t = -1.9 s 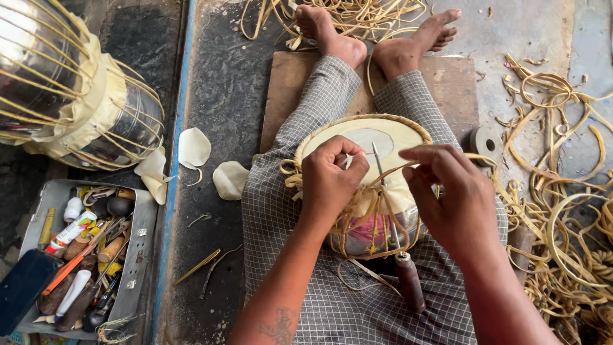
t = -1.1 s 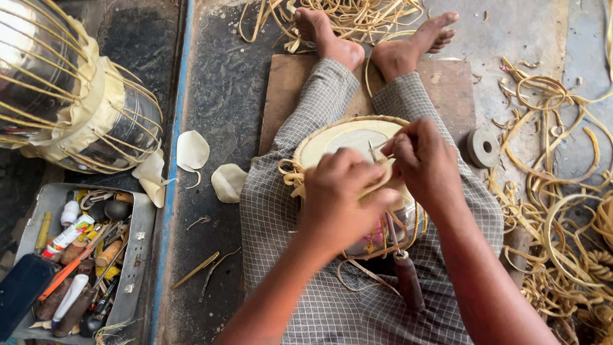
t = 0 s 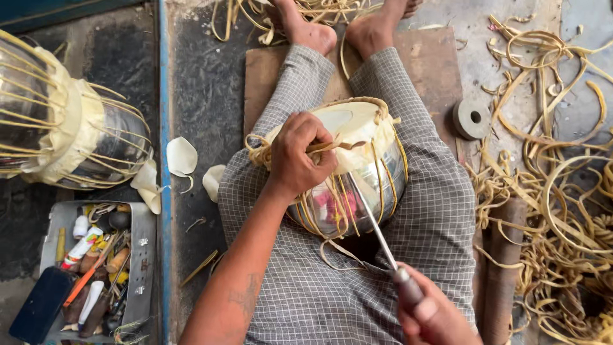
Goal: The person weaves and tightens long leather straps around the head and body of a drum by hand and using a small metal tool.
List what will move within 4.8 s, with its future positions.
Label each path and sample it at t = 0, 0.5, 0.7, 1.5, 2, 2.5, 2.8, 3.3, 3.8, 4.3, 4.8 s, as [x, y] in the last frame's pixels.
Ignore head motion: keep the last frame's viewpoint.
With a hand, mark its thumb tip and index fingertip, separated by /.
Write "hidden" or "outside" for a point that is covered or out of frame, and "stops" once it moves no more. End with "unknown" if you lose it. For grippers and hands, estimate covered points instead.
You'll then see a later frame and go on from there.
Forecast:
small metal drum with hide head: [340, 167] [339, 171] [339, 169] [321, 174] [315, 190] [315, 190] [315, 190] [315, 190] [315, 190] [324, 184] [328, 184]
long awl with dark wooden handle: [398, 274] [389, 286] [390, 272] [363, 241] [357, 261] [357, 261] [357, 261] [357, 261] [357, 261] [354, 259] [351, 259]
small metal pick tool: hidden hidden hidden hidden hidden [238, 247] [247, 246] [241, 240] [241, 240] [300, 160] [309, 158]
leather lacing strap: [340, 146] [347, 144] [339, 145] [338, 158] [320, 167] [379, 270] [355, 273] [358, 304] [356, 186] [354, 183] [362, 172]
left hand: [325, 147]/[318, 142] [331, 150]/[332, 139] [329, 149]/[332, 138] [342, 162]/[324, 152] [275, 176]/[275, 170] [338, 257]/[335, 253] [350, 279]/[342, 273] [356, 329]/[353, 290] [331, 185]/[328, 184] [328, 154]/[322, 156] [334, 150]/[330, 153]
right hand: [429, 305]/[394, 276] [405, 314]/[391, 278] [398, 301]/[387, 269] [367, 270]/[375, 233] [322, 205]/[334, 199] [408, 334]/[394, 303] [373, 287]/[371, 269] [381, 315]/[379, 302] [377, 272]/[390, 250] [362, 281]/[369, 252] [359, 155]/[357, 146]

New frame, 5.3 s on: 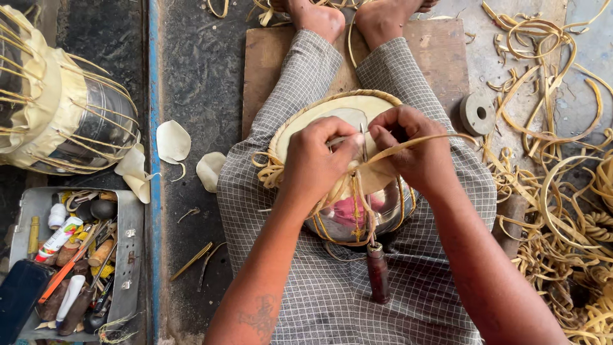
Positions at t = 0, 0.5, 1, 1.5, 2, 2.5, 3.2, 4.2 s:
small metal drum with hide head: [347, 167] [345, 165] [357, 165] [355, 158] [355, 156] [355, 151] [353, 160] [345, 170]
long awl with dark wooden handle: [374, 246] [374, 246] [413, 268] [415, 286] [401, 277] [400, 243] [396, 229] [361, 192]
leather lacing strap: [393, 150] [381, 163] [360, 154] [364, 127] [369, 130] [370, 118] [378, 141] [347, 213]
left hand: [358, 136]/[350, 139] [370, 164]/[362, 148] [353, 143]/[343, 138] [354, 140]/[354, 123] [358, 136]/[362, 123] [357, 127]/[363, 111] [371, 155]/[362, 139] [329, 210]/[336, 199]
right hand: [375, 132]/[380, 128] [401, 170]/[410, 158] [427, 294]/[401, 255] [422, 315]/[410, 278] [410, 305]/[395, 270] [395, 276]/[411, 238] [392, 260]/[407, 226] [350, 221]/[345, 234]

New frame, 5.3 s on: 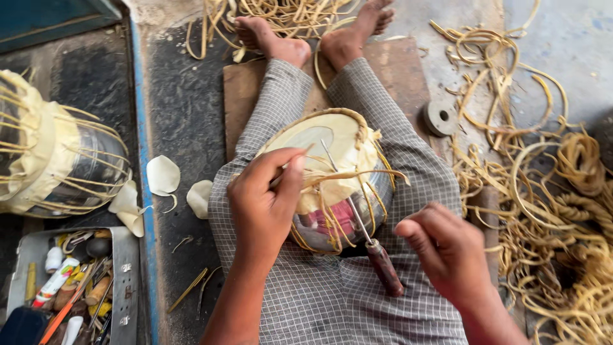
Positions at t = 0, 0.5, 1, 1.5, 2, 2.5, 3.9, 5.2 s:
small metal drum with hide head: [330, 180] [325, 178] [322, 177] [322, 176] [323, 166] [330, 168] [330, 156] [332, 156]
long awl with dark wooden handle: [371, 243] [365, 242] [362, 242] [362, 242] [370, 235] [393, 261] [366, 256] [356, 181]
small metal pick tool: [287, 167] [304, 151] [308, 151] [337, 137] hidden hidden hidden hidden
leather lacing strap: [340, 175] [347, 174] [347, 174] [359, 173] [352, 129] [350, 137] [340, 136] [342, 140]
left hand: [307, 170]/[305, 162] [320, 146]/[317, 145] [327, 144]/[322, 146] [333, 164]/[326, 161] [326, 120]/[314, 131] [327, 120]/[313, 138] [330, 135]/[330, 123] [342, 140]/[332, 136]
right hand: [394, 234]/[402, 229] [361, 271]/[373, 250] [368, 200]/[371, 190] [348, 134]/[353, 130] [362, 274]/[366, 230] [412, 294]/[386, 264] [381, 281]/[368, 255] [371, 224]/[370, 193]

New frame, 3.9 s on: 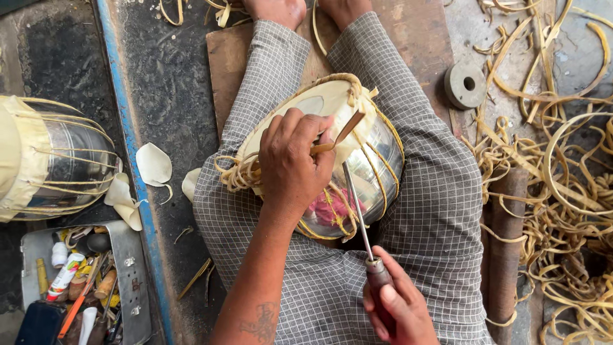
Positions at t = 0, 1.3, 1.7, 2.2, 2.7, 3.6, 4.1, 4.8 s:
small metal drum with hide head: [330, 156] [333, 158] [328, 172] [320, 186] [320, 186] [319, 184] stops
long awl with dark wooden handle: [374, 263] [361, 188] [366, 274] [366, 274] [366, 274] [361, 270] [358, 270] [356, 280]
leather lacing strap: [340, 137] [343, 141] [326, 159] [405, 300] [390, 297] [357, 192] [355, 189] [354, 196]
left hand: [328, 136]/[327, 122] [342, 141]/[330, 137] [308, 178]/[310, 147] [341, 252]/[341, 253] [308, 320]/[309, 317] [331, 153]/[325, 149] [326, 158]/[319, 162] [322, 181]/[308, 180]
right hand: [390, 291]/[375, 256] [378, 237]/[378, 198] [350, 220]/[355, 201] [455, 343]/[451, 327] [480, 300]/[472, 283] [367, 292]/[364, 251] [365, 290]/[360, 249] [369, 136]/[369, 135]

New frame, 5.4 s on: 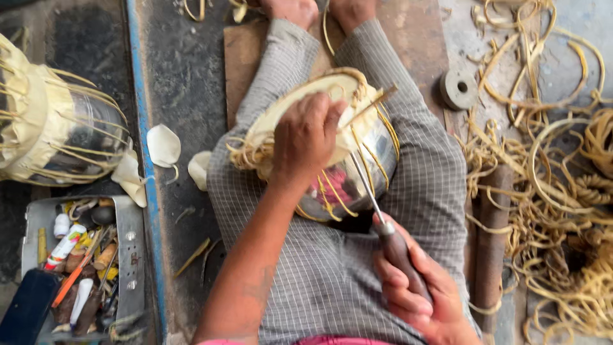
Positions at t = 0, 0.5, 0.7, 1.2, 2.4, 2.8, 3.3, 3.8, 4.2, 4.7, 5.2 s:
small metal drum with hide head: [328, 146] [336, 145] [338, 138] [337, 127] [339, 129] [334, 129] [350, 153] [334, 170] [334, 164] [332, 154] [321, 156]
long awl with dark wooden handle: [384, 228] [400, 272] [404, 257] [370, 231] [373, 188] [357, 143] [543, 255] [522, 264] [477, 252] stops
leather lacing strap: [362, 111] [352, 107] [327, 84] [346, 89] [350, 77] [332, 75] [347, 95] [352, 256] [332, 253] [324, 232] [322, 241]
left hand: [343, 102]/[326, 110] [346, 125]/[335, 102] [331, 112]/[331, 106] [338, 115]/[336, 93] [352, 99]/[332, 91] [341, 97]/[327, 97] [341, 124]/[326, 126] [347, 239]/[347, 232] [345, 330]/[374, 308] [300, 236]/[303, 227] [300, 234]/[299, 226]
right hand: [373, 265]/[378, 223] [409, 299]/[394, 261] [425, 283]/[393, 249] [380, 255]/[367, 224] [372, 200]/[376, 171] [353, 170]/[357, 136] [522, 277]/[548, 265] [475, 287]/[478, 283] [490, 257]/[491, 236] [324, 226]/[313, 202] [319, 237]/[315, 229]

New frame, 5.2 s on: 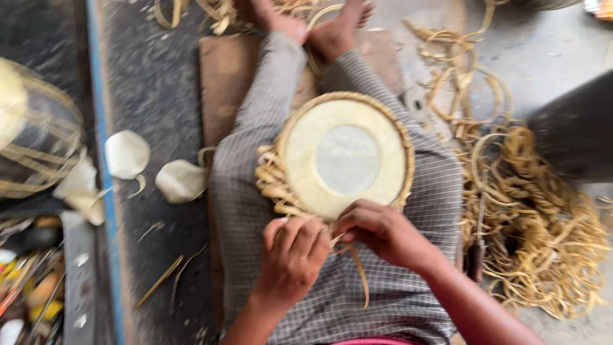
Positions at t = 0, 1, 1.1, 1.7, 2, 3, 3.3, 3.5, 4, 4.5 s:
leather lacing strap: [345, 244] [360, 233] [350, 232] [349, 237] [348, 242] [352, 254] [330, 240] [330, 227] [389, 242] [351, 226]
left hand: [321, 240]/[324, 230] [289, 224]/[289, 218] [291, 220]/[294, 214] [342, 235]/[343, 229] [339, 233]/[339, 224] [328, 255]/[324, 246] [313, 253]/[308, 249] [311, 240]/[310, 240] [351, 218]/[336, 222] [327, 226]/[335, 224]
right hand: [345, 239]/[341, 232] [381, 246]/[385, 239] [370, 238]/[378, 230] [348, 230]/[347, 216] [348, 238]/[346, 232] [360, 249]/[355, 235] [393, 222]/[383, 202] [363, 240]/[356, 221] [429, 275]/[426, 270] [370, 211]/[369, 205]

